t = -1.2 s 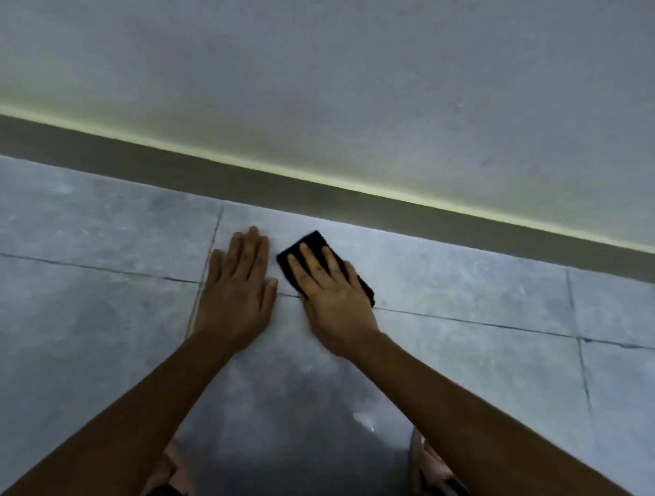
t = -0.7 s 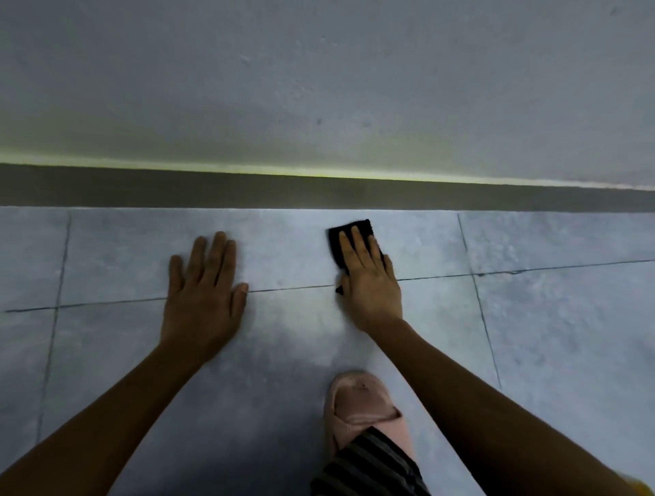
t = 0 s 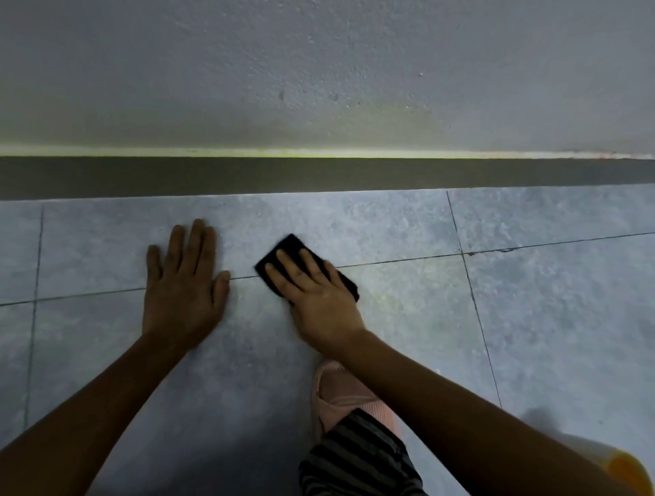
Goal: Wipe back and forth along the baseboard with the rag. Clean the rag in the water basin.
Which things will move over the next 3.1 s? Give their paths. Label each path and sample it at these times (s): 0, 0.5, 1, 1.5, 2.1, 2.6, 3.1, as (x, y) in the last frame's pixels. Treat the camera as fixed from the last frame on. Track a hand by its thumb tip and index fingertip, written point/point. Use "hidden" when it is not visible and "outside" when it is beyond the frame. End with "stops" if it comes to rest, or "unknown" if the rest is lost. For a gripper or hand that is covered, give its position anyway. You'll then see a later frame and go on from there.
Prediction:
black rag: (303, 273) (458, 266) (281, 279) (277, 233) (76, 202) hidden hidden
left hand: (226, 272)/(208, 231) (224, 271)/(205, 230) (202, 272)/(195, 235) (197, 270)/(194, 233) outside/(60, 166) unknown
right hand: (299, 302)/(273, 269) (447, 288)/(448, 243) (281, 307)/(244, 289) (278, 252)/(232, 228) (97, 219)/(39, 175) unknown

